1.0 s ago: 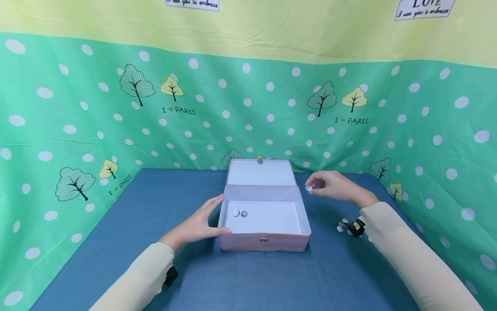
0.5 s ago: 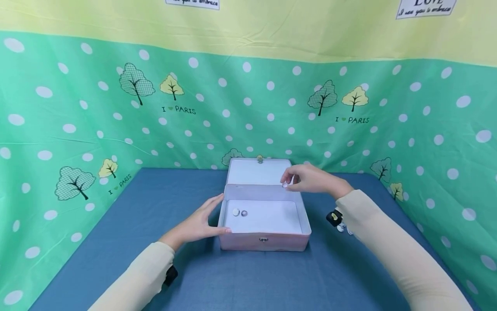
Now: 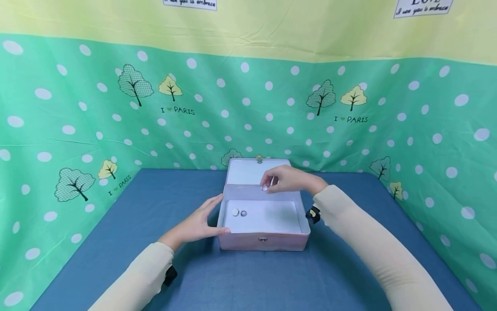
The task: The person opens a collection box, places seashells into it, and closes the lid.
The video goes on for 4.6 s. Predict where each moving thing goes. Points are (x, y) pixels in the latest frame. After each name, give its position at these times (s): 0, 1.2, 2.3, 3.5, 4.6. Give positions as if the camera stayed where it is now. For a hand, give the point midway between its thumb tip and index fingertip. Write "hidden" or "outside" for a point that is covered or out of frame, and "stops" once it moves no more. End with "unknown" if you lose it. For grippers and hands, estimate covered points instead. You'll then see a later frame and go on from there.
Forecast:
small pale patterned seashell: (265, 188) (252, 210) stops
right hand: (260, 192) (248, 213) (254, 205) (293, 197) (339, 218)

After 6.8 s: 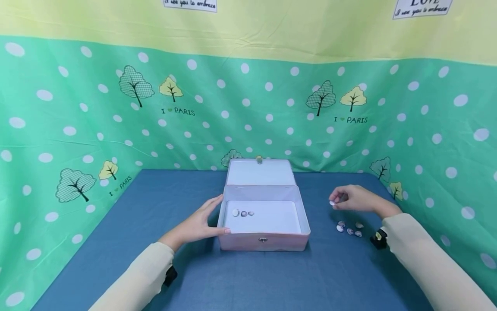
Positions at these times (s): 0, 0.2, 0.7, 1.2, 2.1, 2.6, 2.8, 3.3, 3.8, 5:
small white seashell: (332, 203) (325, 199) (301, 190) (280, 190) (259, 201) (257, 210) stops
right hand: (330, 207) (322, 202) (299, 193) (277, 193) (254, 204) (254, 213) (255, 215) (255, 210) (261, 202) (312, 207)

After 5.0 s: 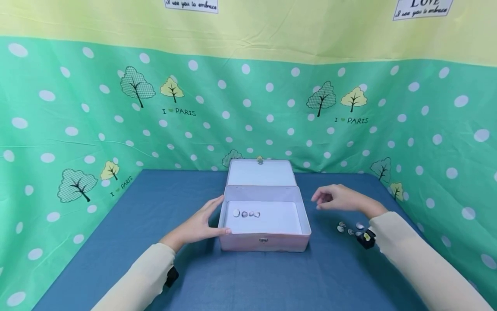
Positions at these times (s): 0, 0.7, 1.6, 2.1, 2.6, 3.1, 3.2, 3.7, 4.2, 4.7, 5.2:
purplish mottled seashell: (342, 225) (342, 225) (342, 224) (339, 215) (325, 202) (303, 196) (298, 195) (279, 195) (267, 197) (265, 205) (263, 211)
right hand: (313, 208) (339, 222) (340, 228) (336, 219) (323, 206) (300, 198) (295, 198) (275, 198) (263, 201) (261, 208) (261, 213)

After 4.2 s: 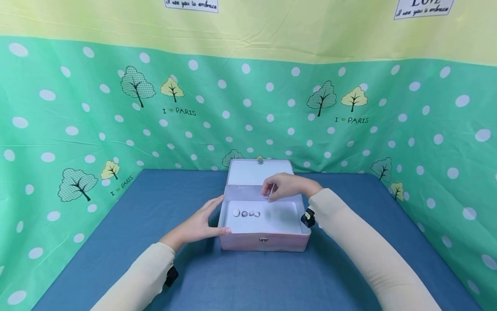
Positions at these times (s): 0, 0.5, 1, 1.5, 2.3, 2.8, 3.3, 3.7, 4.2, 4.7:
purplish mottled seashell: (266, 197) (265, 204) (263, 210) (262, 216) stops
right hand: (262, 201) (261, 208) (261, 213) (264, 205) (281, 204) (304, 208) (322, 217) (330, 229) (336, 235) (336, 233)

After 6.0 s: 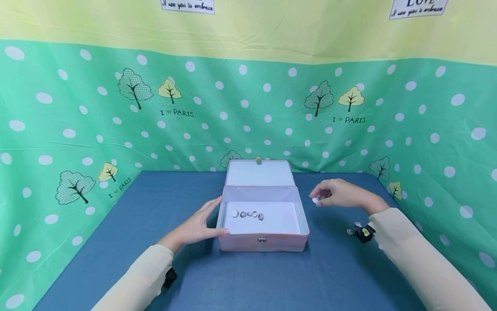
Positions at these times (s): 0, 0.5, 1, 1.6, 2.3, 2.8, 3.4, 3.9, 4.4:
round white seashell: (315, 200) (293, 194) (269, 196) (251, 208) (247, 216) (246, 223) stops
right hand: (311, 203) (289, 197) (264, 199) (247, 211) (244, 220) (245, 213) (259, 205) (281, 205) (308, 211)

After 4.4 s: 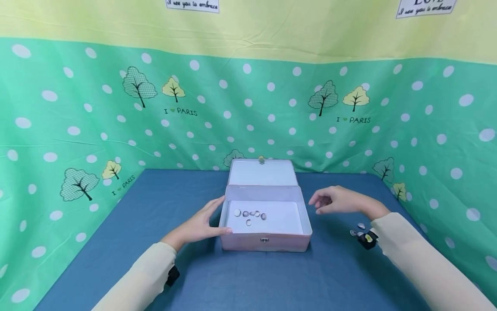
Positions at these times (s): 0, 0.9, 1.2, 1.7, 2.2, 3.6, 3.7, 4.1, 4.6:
pale lilac seashell: (361, 225) (361, 225) (361, 225) (360, 225) (355, 219) (301, 193) (297, 192) (277, 191) (262, 199)
right hand: (311, 211) (353, 226) (359, 229) (358, 229) (352, 224) (296, 195) (291, 194) (272, 195) (256, 202)

